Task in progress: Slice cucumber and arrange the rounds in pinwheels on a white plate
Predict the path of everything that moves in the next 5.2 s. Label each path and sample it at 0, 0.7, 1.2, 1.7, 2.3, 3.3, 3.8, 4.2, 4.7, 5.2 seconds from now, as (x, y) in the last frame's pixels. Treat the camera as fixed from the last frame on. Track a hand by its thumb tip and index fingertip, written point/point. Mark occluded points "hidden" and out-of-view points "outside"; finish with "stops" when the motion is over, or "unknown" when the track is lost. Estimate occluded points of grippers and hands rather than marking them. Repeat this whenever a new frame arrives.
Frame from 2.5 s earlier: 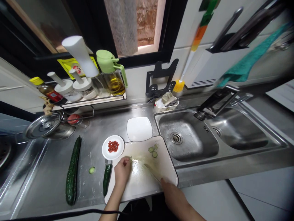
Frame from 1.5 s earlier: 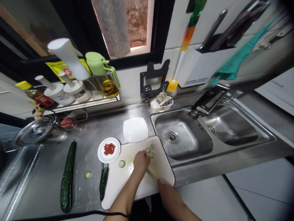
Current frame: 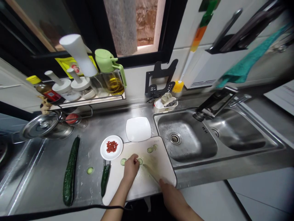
kitchen knife with black handle: (153, 174) (150, 170) (150, 170) (152, 173) (152, 173) (154, 174) (152, 174) (152, 172) (150, 169) (150, 169)
thin cucumber slice: (140, 161) (140, 161) (140, 161) (133, 160) (124, 161) stops
thin cucumber slice: (150, 150) (150, 150) (150, 150) (150, 150) (150, 150) (151, 149) (140, 159) stops
left hand: (137, 162)/(139, 158) (135, 161)/(138, 161) (136, 160)/(138, 161) (130, 162)/(131, 161) (121, 162)/(121, 160) (150, 149)/(152, 152) (139, 157)/(140, 160) (136, 161)/(138, 164) stops
right hand: (169, 191)/(160, 183) (162, 182)/(155, 175) (161, 184)/(154, 176) (166, 188)/(158, 179) (167, 189)/(159, 181) (168, 189)/(160, 180) (168, 189)/(160, 180) (167, 188)/(159, 182) (164, 183)/(156, 178) (162, 180)/(155, 176)

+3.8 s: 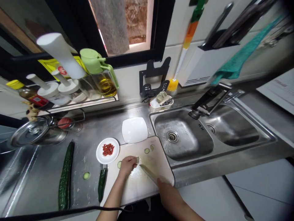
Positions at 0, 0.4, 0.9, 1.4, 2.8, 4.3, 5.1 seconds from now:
kitchen knife with black handle: (150, 174) (147, 173) (144, 172) (143, 171) (147, 176) (151, 150) (153, 157)
thin cucumber slice: (137, 160) (137, 163) (137, 162) (137, 162) (121, 164) hidden hidden
left hand: (136, 159)/(137, 161) (133, 163)/(135, 165) (133, 163)/(135, 165) (133, 163)/(135, 165) (116, 166)/(118, 165) (123, 147)/(119, 143) (127, 137)/(125, 137)
right hand: (166, 190)/(158, 180) (165, 189)/(157, 183) (161, 184)/(154, 179) (159, 181)/(153, 177) (165, 186)/(157, 180) (156, 159)/(154, 152) (149, 131)/(147, 131)

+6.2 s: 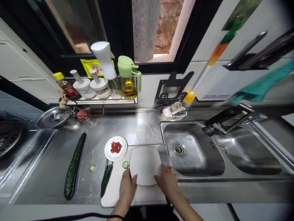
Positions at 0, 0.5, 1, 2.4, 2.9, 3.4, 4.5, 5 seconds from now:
thin cucumber slice: (126, 165) (126, 164) (125, 165) (137, 165) (142, 165) (145, 162) (145, 150) (145, 151)
left hand: (134, 174)/(133, 169) (125, 167)/(123, 165) (124, 166)/(123, 162) (135, 167)/(137, 169) (141, 165)/(141, 165) (145, 162)/(145, 160) (144, 148)/(145, 146) (144, 147)/(144, 148)
right hand: (159, 175)/(160, 168) (159, 175)/(161, 166) (159, 175)/(161, 167) (148, 169)/(144, 161) (145, 166)/(143, 167) (148, 165)/(147, 166) (148, 154)/(147, 155) (149, 155)/(147, 154)

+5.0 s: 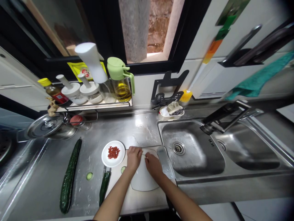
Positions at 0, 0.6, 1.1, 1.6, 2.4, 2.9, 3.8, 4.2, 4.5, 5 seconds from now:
thin cucumber slice: (123, 170) (123, 170) (123, 170) (123, 170) (124, 171) (135, 172) (142, 168) (143, 156) (143, 154) (143, 154)
left hand: (142, 150)/(142, 151) (142, 158)/(143, 152) (141, 160)/(143, 152) (134, 161)/(136, 153) (121, 172)/(121, 173) (134, 173)/(133, 172) (140, 166)/(141, 164) (141, 158)/(140, 158) (139, 155)/(140, 154) (140, 155)/(141, 154)
right hand: (147, 159)/(146, 157) (149, 162)/(145, 157) (148, 162)/(145, 156) (149, 164)/(145, 158) (152, 176)/(148, 173) (141, 171)/(138, 168) (145, 166)/(145, 168) (148, 155)/(147, 157) (148, 152)/(146, 154) (147, 152)/(146, 153)

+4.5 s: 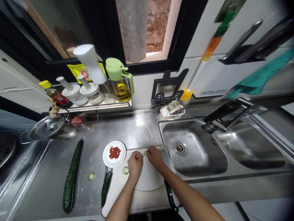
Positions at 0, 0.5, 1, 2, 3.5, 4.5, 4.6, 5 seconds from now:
thin cucumber slice: (125, 170) (125, 170) (125, 170) (126, 170) (147, 172) (156, 165) stops
left hand: (140, 155)/(141, 154) (141, 155)/(142, 154) (141, 155)/(142, 156) (124, 172)/(125, 169) (147, 168)/(147, 168) (151, 166)/(152, 166) stops
right hand: (149, 152)/(147, 154) (148, 151)/(147, 153) (147, 151)/(146, 152) (154, 172)/(152, 174) (150, 174)/(150, 175) (161, 162)/(159, 163) (161, 162)/(159, 163) (164, 164)/(162, 165)

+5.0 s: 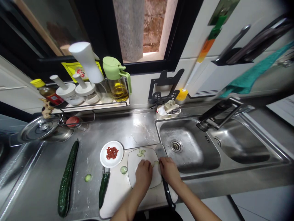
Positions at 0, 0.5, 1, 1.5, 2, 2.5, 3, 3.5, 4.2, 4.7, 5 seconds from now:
thin cucumber slice: (124, 170) (124, 170) (124, 170) (124, 170) (124, 170) (134, 170) (145, 176) (151, 172) (154, 165) stops
left hand: (149, 165)/(151, 165) (150, 167)/(151, 166) (150, 166)/(151, 166) (120, 172)/(118, 169) (122, 171)/(121, 173) (134, 172)/(132, 173) (145, 177)/(142, 175) (150, 170)/(148, 167) (150, 163)/(152, 163) stops
right hand: (161, 162)/(160, 163) (163, 172)/(157, 162) (164, 172)/(157, 162) (161, 173)/(156, 164) (158, 177)/(154, 169) (148, 178)/(144, 172) (148, 177)/(147, 178) (156, 176)/(154, 176) (159, 170)/(156, 170) (158, 168)/(156, 169) (158, 167)/(156, 168)

